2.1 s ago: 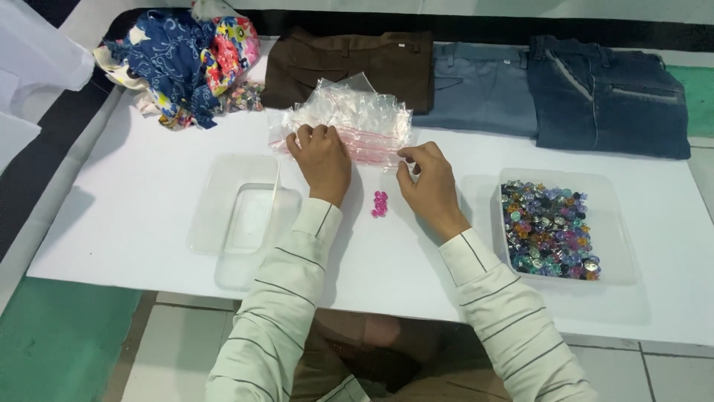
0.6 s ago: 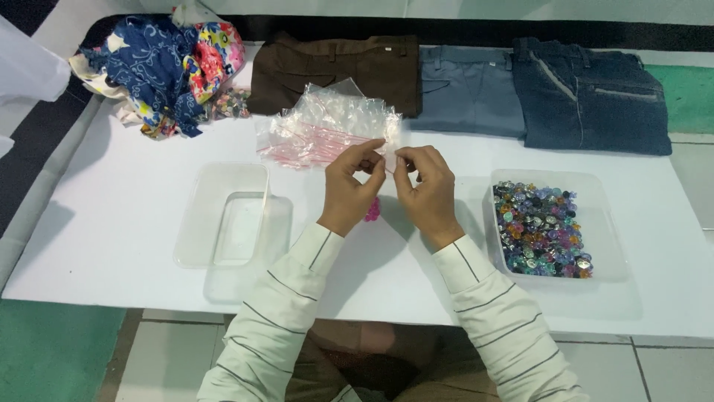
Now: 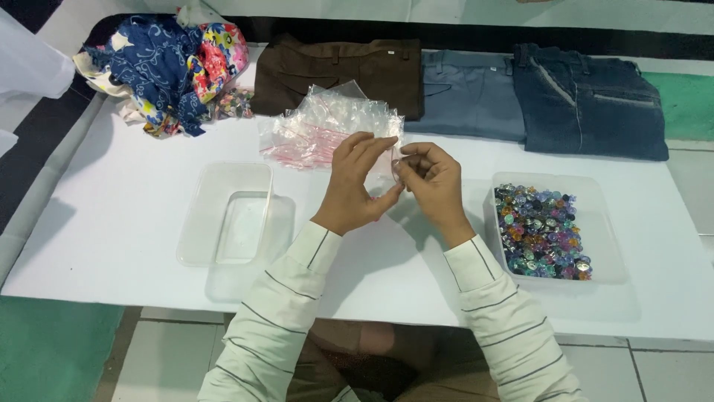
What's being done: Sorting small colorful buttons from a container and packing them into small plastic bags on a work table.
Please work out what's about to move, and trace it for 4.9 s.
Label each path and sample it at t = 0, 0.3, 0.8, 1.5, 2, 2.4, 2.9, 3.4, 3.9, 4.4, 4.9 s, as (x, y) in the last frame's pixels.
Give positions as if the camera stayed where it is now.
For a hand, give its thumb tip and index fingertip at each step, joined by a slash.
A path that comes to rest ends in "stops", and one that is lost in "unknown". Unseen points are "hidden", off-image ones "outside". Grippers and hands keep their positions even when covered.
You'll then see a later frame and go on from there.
small clear zip bag: (385, 170) (384, 173) (382, 178) (343, 166) (359, 169) (360, 167) (346, 168) (356, 170) (344, 165) (345, 169) (367, 173)
left hand: (399, 183)/(398, 141) (404, 184)/(397, 145) (400, 189)/(399, 154) (359, 172)/(349, 145) (373, 184)/(363, 152) (373, 178)/(361, 147) (367, 176)/(355, 146) (373, 182)/(362, 151) (365, 169)/(351, 140) (367, 173)/(353, 144) (382, 185)/(373, 154)
right hand: (397, 163)/(401, 152) (401, 161)/(403, 156) (396, 169)/(403, 158) (384, 205)/(367, 200) (387, 164)/(385, 155) (390, 164)/(384, 154) (382, 214)/(360, 210) (385, 177)/(376, 166) (382, 193)/(376, 173) (367, 223)/(366, 211) (391, 162)/(396, 157)

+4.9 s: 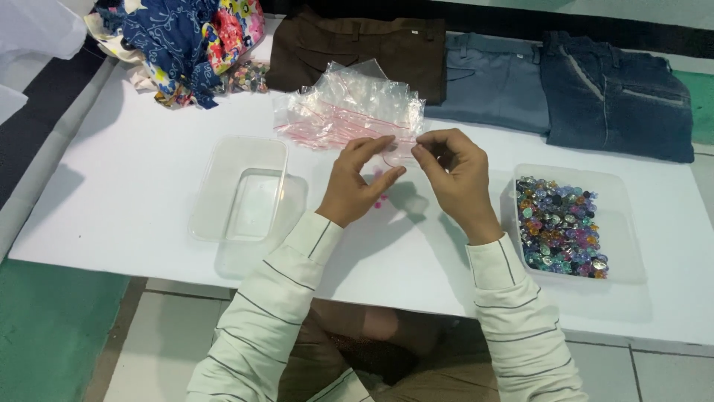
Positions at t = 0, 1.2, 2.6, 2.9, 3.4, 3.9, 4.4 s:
small clear zip bag: (386, 157) (384, 160) (391, 178) (384, 187) (380, 193) (379, 195) (278, 165)
bunch of pink buttons: (380, 201) (374, 175) (398, 182) (388, 189) (382, 194) (380, 196) (288, 171)
left hand: (401, 170)/(394, 137) (400, 171)/(390, 139) (374, 166)/(371, 172) (367, 175)/(360, 179) (367, 176)/(360, 180) (362, 184)/(359, 181) (253, 157)/(244, 143)
right hand: (414, 147)/(419, 142) (412, 149)/(413, 139) (397, 186)/(405, 172) (395, 186)/(394, 185) (387, 184)/(387, 179) (381, 197)/(390, 186) (294, 157)/(294, 149)

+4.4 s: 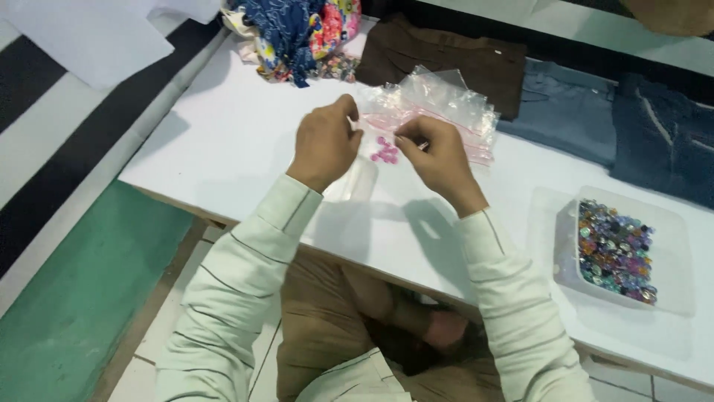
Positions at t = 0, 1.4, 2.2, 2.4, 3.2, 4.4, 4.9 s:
small clear zip bag: (379, 143) (354, 162) stops
bunch of pink buttons: (385, 150) (354, 164) stops
left hand: (356, 133)/(353, 119) (353, 142)/(351, 133) (453, 127)/(470, 110) (455, 128)/(468, 114) (594, 223)/(625, 219) (636, 214)/(635, 206) (622, 215)/(628, 210)
right hand: (395, 138)/(396, 131) (388, 147)/(384, 136) (490, 162)/(487, 164) (488, 163)/(486, 164) (681, 273)/(676, 261) (638, 242)/(634, 228) (633, 246)/(628, 231)

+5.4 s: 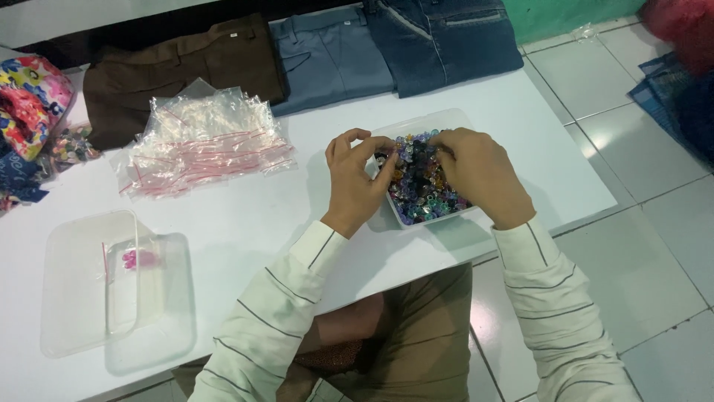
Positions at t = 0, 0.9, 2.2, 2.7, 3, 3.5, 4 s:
pink button: hidden hidden (396, 151) (395, 154) (393, 155) (338, 174) hidden
pink button: hidden hidden hidden hidden (413, 149) (345, 176) hidden
left hand: (395, 154)/(394, 148) (399, 158)/(400, 151) (397, 160)/(397, 151) (395, 160)/(396, 152) (395, 161)/(395, 152) (339, 175)/(338, 168) (272, 199)/(273, 194)
right hand: (440, 156)/(432, 143) (454, 158)/(448, 149) (421, 164)/(412, 144) (426, 168)/(420, 158) (424, 161)/(417, 145) (357, 177)/(343, 164) (283, 202)/(274, 196)

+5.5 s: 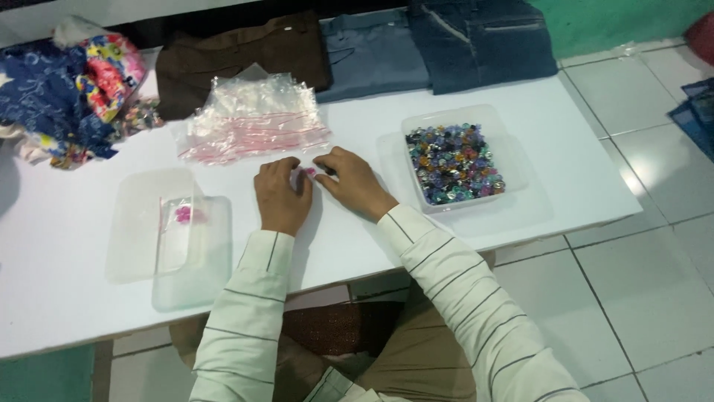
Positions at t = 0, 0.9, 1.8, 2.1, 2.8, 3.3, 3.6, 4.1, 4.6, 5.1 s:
left hand: (304, 176)/(299, 165) (338, 165)/(344, 152) (412, 160)/(424, 149) (411, 157)/(423, 147) (410, 157)/(419, 151) stops
right hand: (317, 176)/(313, 162) (468, 174)/(494, 208) (486, 145)/(469, 137) (461, 166)/(451, 149) (473, 157)/(465, 147) (435, 172)/(432, 156) (458, 154)/(456, 142) (462, 150)/(458, 136) (462, 153)/(457, 144) (445, 163)/(441, 155)

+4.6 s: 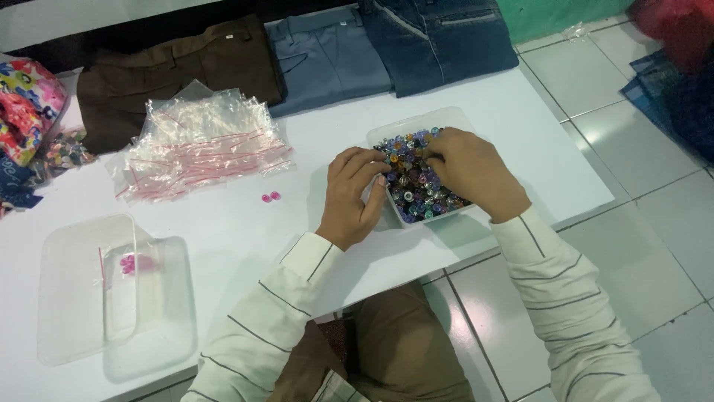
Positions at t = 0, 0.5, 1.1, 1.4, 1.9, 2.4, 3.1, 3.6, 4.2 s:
pink button: hidden hidden (404, 149) (398, 150) (395, 153) (393, 156) (383, 156) (323, 190) (268, 212)
pink button: hidden hidden hidden hidden hidden hidden hidden (338, 183) (276, 211)
left hand: (380, 178)/(389, 172) (379, 176)/(389, 171) (402, 159)/(410, 142) (396, 156)/(403, 143) (394, 159)/(398, 146) (393, 160)/(396, 151) (386, 161)/(388, 151) (324, 195)/(322, 186) (270, 219)/(268, 209)
right hand: (434, 165)/(428, 154) (417, 176)/(412, 167) (404, 153)/(404, 142) (419, 156)/(418, 147) (415, 163)/(415, 149) (411, 157)/(409, 151) (416, 164)/(414, 155) (339, 192)/(338, 180) (273, 214)/(279, 206)

